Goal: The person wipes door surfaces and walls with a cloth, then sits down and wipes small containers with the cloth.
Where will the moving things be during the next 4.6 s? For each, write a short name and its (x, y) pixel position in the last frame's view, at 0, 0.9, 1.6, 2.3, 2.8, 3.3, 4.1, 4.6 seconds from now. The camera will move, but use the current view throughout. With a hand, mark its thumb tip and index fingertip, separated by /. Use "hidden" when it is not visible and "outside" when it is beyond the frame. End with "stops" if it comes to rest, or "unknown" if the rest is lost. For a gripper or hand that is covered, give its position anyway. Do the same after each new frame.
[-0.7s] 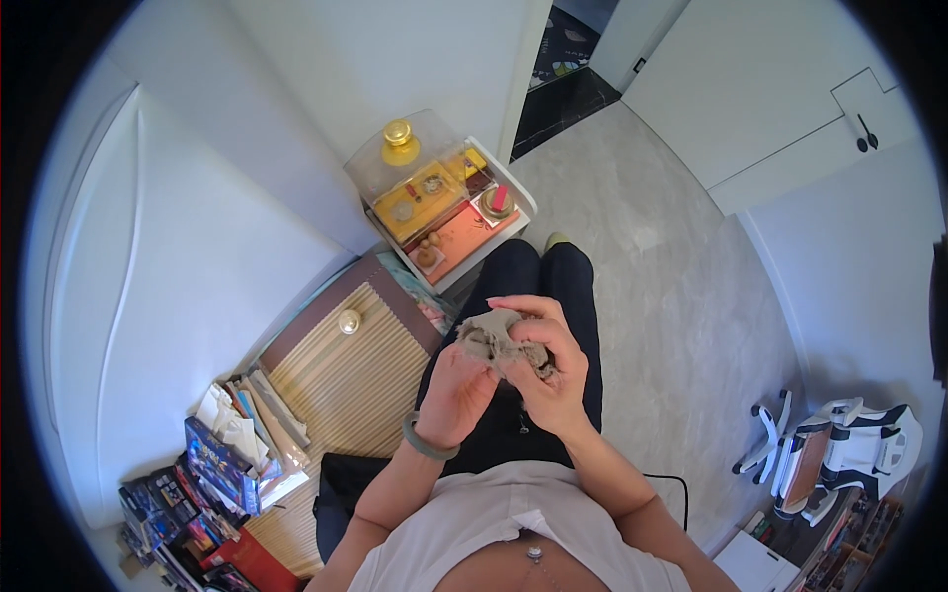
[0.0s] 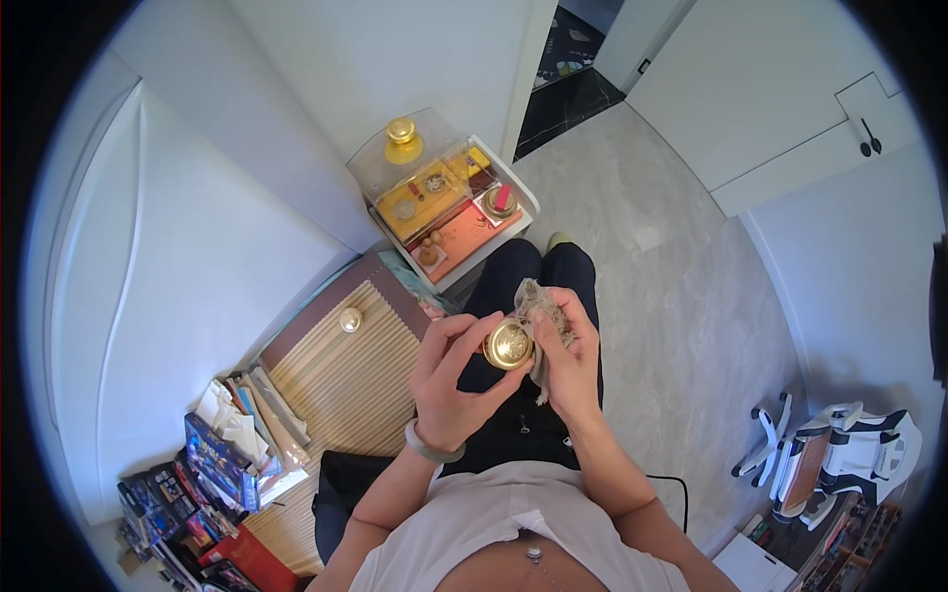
gray frayed cloth: (542, 318) (532, 327) (518, 363) (507, 362) (504, 354) (513, 332) (538, 264) (536, 309)
small engraved gold jar: (508, 345) (505, 347) (508, 332) (431, 315) (399, 308) (373, 324) (333, 349) (333, 349)
small yellow-gold jar: (400, 133) (400, 133) (400, 133) (400, 133) (400, 133) (400, 133) (488, 215) (517, 334)
left hand: (511, 362)/(493, 316) (508, 367)/(494, 320) (511, 376)/(495, 323) (504, 375)/(464, 331) (390, 322)/(378, 305) (350, 321)/(330, 310) (492, 241)/(482, 199) (516, 358)/(506, 320)
right hand: (533, 317)/(529, 304) (521, 325)/(522, 309) (502, 368)/(503, 348) (490, 369)/(494, 349) (514, 327)/(513, 310) (525, 317)/(534, 294) (542, 293)/(546, 255) (532, 331)/(542, 293)

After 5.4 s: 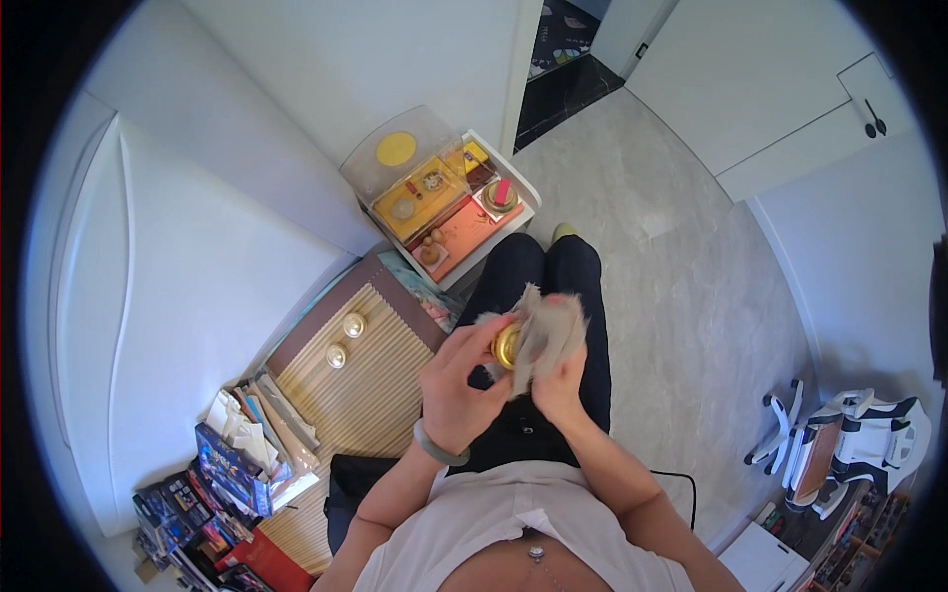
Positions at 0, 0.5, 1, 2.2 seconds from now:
gray frayed cloth: (545, 333) (543, 317) (528, 331) (499, 331)
small yellow-gold jar: (508, 346) (507, 347) hidden (333, 313)
left hand: (510, 366)/(506, 317) (508, 365)/(504, 319) (501, 363)/(501, 316) (349, 315)/(318, 310)
right hand: (525, 341)/(535, 302) (527, 333)/(538, 290) (516, 338)/(535, 307) (515, 330)/(508, 308)

